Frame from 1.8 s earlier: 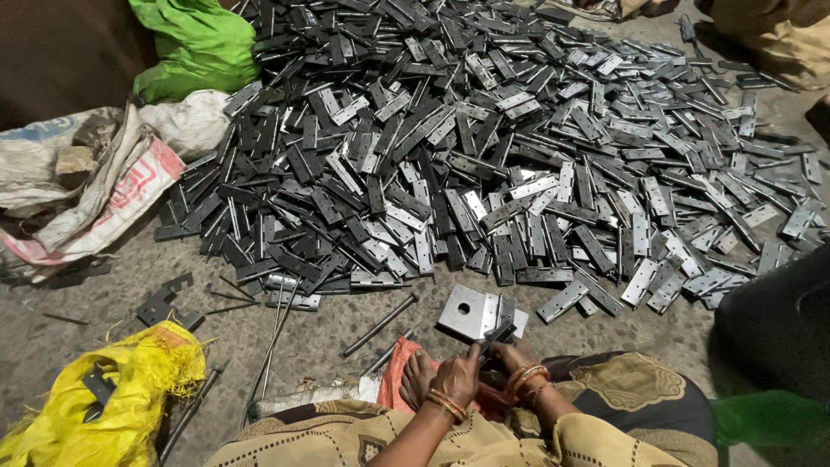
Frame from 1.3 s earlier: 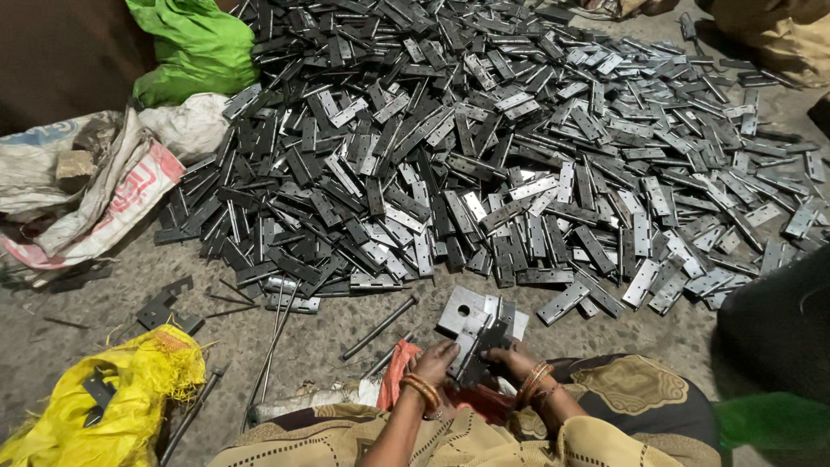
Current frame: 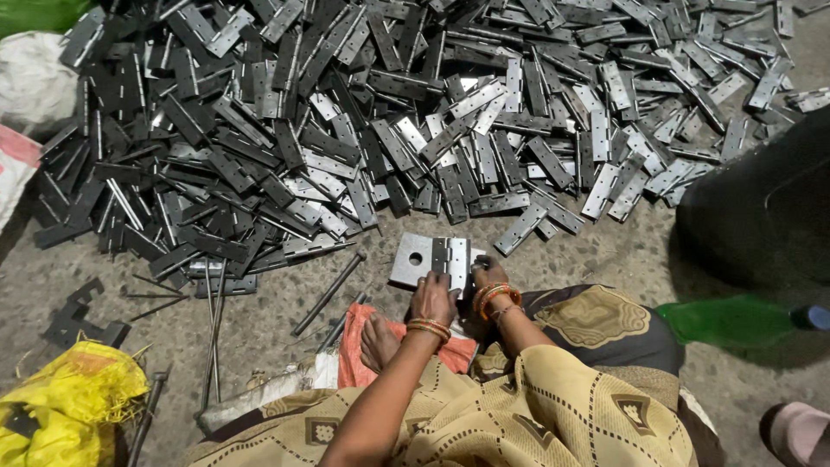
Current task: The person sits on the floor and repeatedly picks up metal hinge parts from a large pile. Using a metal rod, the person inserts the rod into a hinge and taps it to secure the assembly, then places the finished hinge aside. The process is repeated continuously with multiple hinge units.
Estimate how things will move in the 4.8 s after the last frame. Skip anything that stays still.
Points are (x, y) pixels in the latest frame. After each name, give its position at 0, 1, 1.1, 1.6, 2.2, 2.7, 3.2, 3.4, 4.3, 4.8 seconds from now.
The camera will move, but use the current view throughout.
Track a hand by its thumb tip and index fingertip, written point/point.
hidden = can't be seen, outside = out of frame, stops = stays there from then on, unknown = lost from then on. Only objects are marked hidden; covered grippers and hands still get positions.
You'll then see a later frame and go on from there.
stack of metal hinges: (450, 265) (436, 280) (436, 278) (440, 269) (445, 273) (439, 274) stops
long steel bolt rod: (328, 294) (328, 294) (328, 294) (328, 294) (328, 294) (328, 294) (328, 294) (335, 285) (333, 291) (346, 284)
left hand: (456, 289)/(446, 280) (444, 293)/(423, 279) (440, 288)/(418, 274) (430, 269)/(415, 254) (429, 268)/(421, 252) (423, 277)/(416, 256) (316, 306)/(310, 295) (311, 313)/(305, 302) (312, 304)/(311, 297) (339, 307)/(329, 296)
right hand: (471, 255)/(477, 245) (435, 274)/(447, 272) (433, 272)/(444, 267) (436, 266)/(446, 241) (444, 272)/(446, 249) (436, 271)/(433, 245) (434, 268)/(432, 247) (439, 270)/(434, 247) (439, 270)/(436, 251) (439, 269)/(436, 243)

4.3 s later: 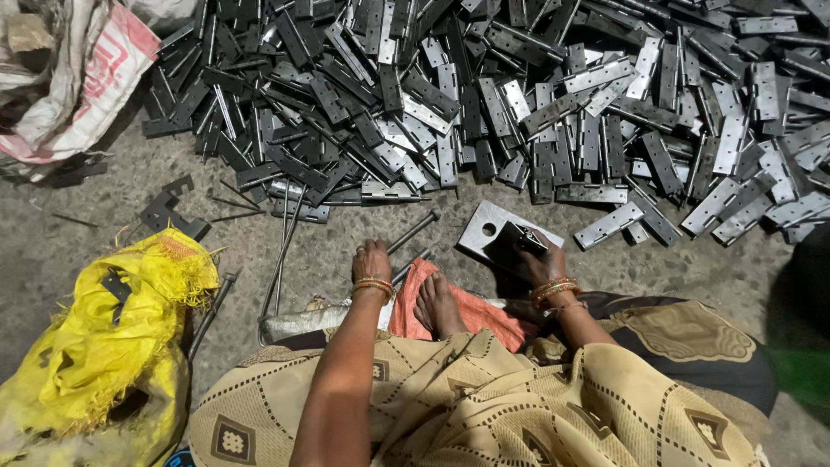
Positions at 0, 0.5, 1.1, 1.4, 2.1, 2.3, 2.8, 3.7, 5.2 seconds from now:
long steel bolt rod: (399, 241) (415, 237) (435, 232) (479, 210) (539, 251) (553, 204) (513, 244) (498, 223) (539, 221)
left hand: (380, 248)/(379, 241) (404, 257)/(396, 245) (417, 246)/(406, 245) (445, 227)/(440, 221) (491, 273)/(492, 255) (487, 247)/(488, 225) (473, 267)/(476, 248) (462, 256)/(461, 241) (489, 256)/(491, 236)

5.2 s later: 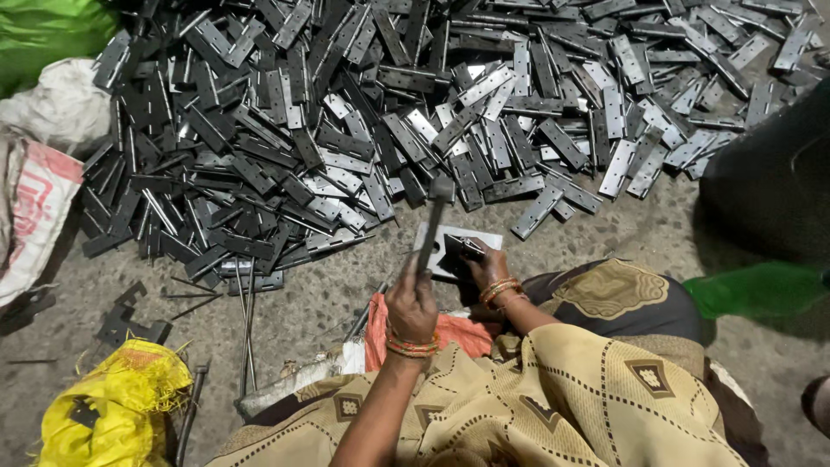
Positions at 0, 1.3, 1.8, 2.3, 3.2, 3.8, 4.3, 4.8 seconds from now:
long steel bolt rod: (431, 233) (434, 247) (427, 243) (430, 248) (436, 263) (436, 259) (450, 262) (342, 297)
left hand: (424, 274)/(419, 255) (427, 280)/(421, 261) (423, 278)/(418, 264) (427, 283)/(422, 268) (434, 285)/(431, 273) (432, 284)/(429, 273) (446, 287)/(441, 276) (371, 285)/(373, 289)

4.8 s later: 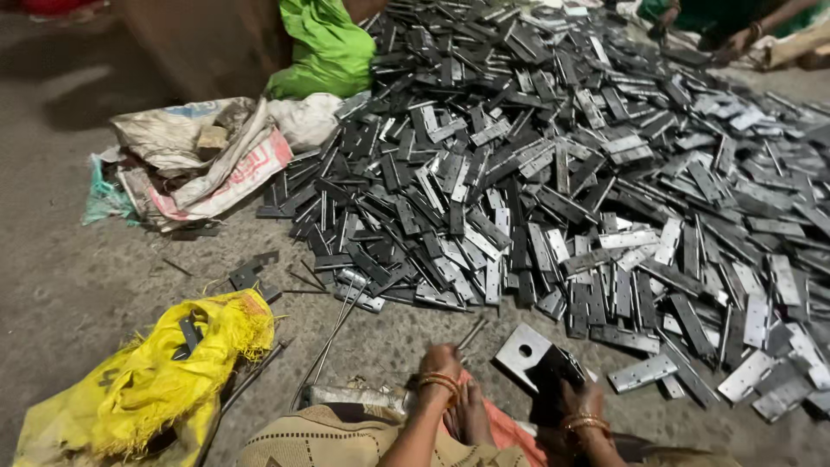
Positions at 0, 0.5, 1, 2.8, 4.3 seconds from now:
stack of metal hinges: (558, 374) (565, 369) (560, 388) outside hidden
long steel bolt rod: (464, 341) (457, 355) (476, 357) (474, 348) (474, 348)
left hand: (459, 350)/(458, 355) (436, 347)/(434, 343) (477, 362)/(479, 355) unknown
right hand: (556, 368)/(569, 359) (558, 358)/(569, 365) (569, 370)/(565, 386) outside (602, 342)/(608, 336)

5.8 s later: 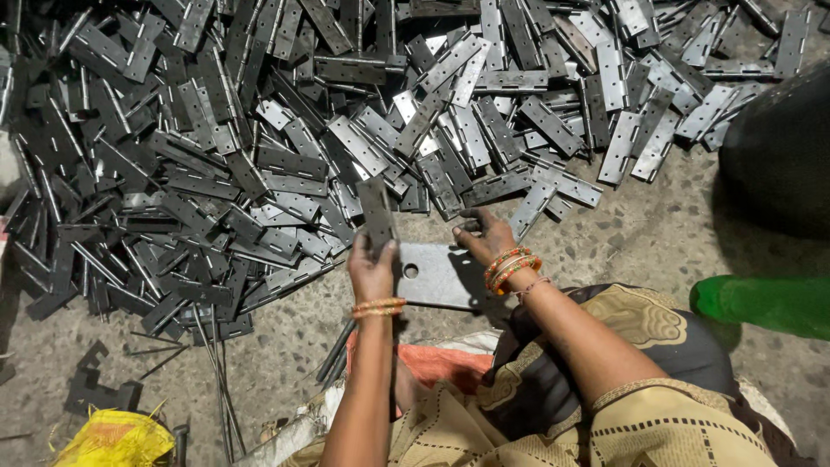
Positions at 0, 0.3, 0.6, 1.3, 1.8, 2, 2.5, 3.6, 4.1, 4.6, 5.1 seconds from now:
long steel bolt rod: (336, 350) (336, 350) (336, 350) (336, 350) (336, 350) (336, 350) (352, 325) (414, 288) (424, 270) (432, 305) (407, 315)
single metal hinge: (376, 215) (400, 262) (420, 268) (442, 257) (442, 263) (453, 277) (449, 263) (451, 265) (454, 267) stops
left hand: (391, 243)/(379, 228) (393, 281)/(388, 258) (413, 295)/(408, 280) (432, 277)/(436, 272) (436, 287)/(433, 281) (433, 284)/(433, 281) (333, 349)/(330, 341) (412, 296)/(412, 293) (419, 299)/(420, 300) (418, 327)/(414, 315) (406, 334)/(398, 314)
right hand: (456, 232)/(466, 216) (455, 235)/(463, 218) (454, 244)/(462, 227) (438, 254)/(452, 233) (443, 261)/(453, 241) (445, 260)/(463, 239) (458, 276)/(461, 251) (459, 279)/(480, 234) (471, 280)/(482, 240) (476, 277)/(488, 245) (477, 277)/(482, 251)

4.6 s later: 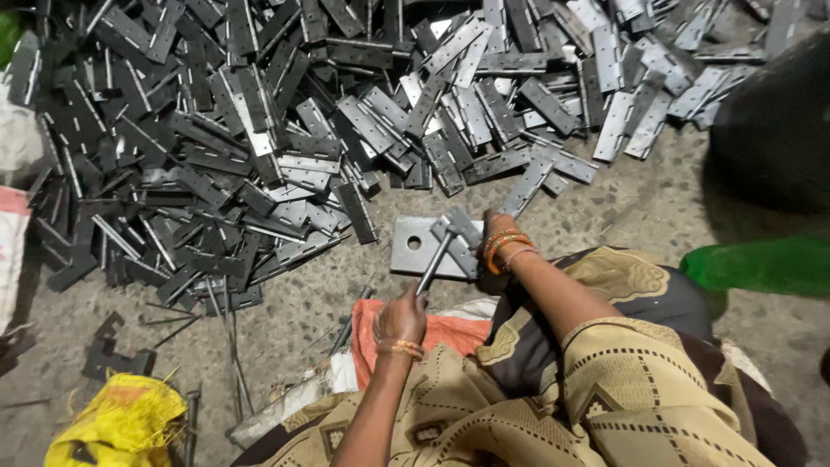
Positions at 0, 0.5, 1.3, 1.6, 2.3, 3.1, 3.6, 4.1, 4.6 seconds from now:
long steel bolt rod: (433, 265) (410, 262) (423, 279) (422, 277) (456, 250) (412, 267) (412, 269) (413, 269) (406, 267)
single metal hinge: (459, 239) (458, 242) (466, 241) (451, 235) (465, 246) (473, 233) (479, 218) (457, 245) (455, 245)
left hand: (420, 292)/(416, 282) (409, 293)/(402, 275) (414, 304)/(407, 304) (413, 304)/(406, 296) (445, 270)/(438, 269) (412, 295)/(409, 300) stops
right hand: (477, 252)/(489, 223) (477, 252)/(482, 227) (475, 244)/(483, 234) (471, 253)/(474, 228) (507, 180)/(515, 164) (472, 247)/(494, 221) (470, 223)/(487, 204) (454, 230)/(456, 208) (461, 245)/(450, 223)

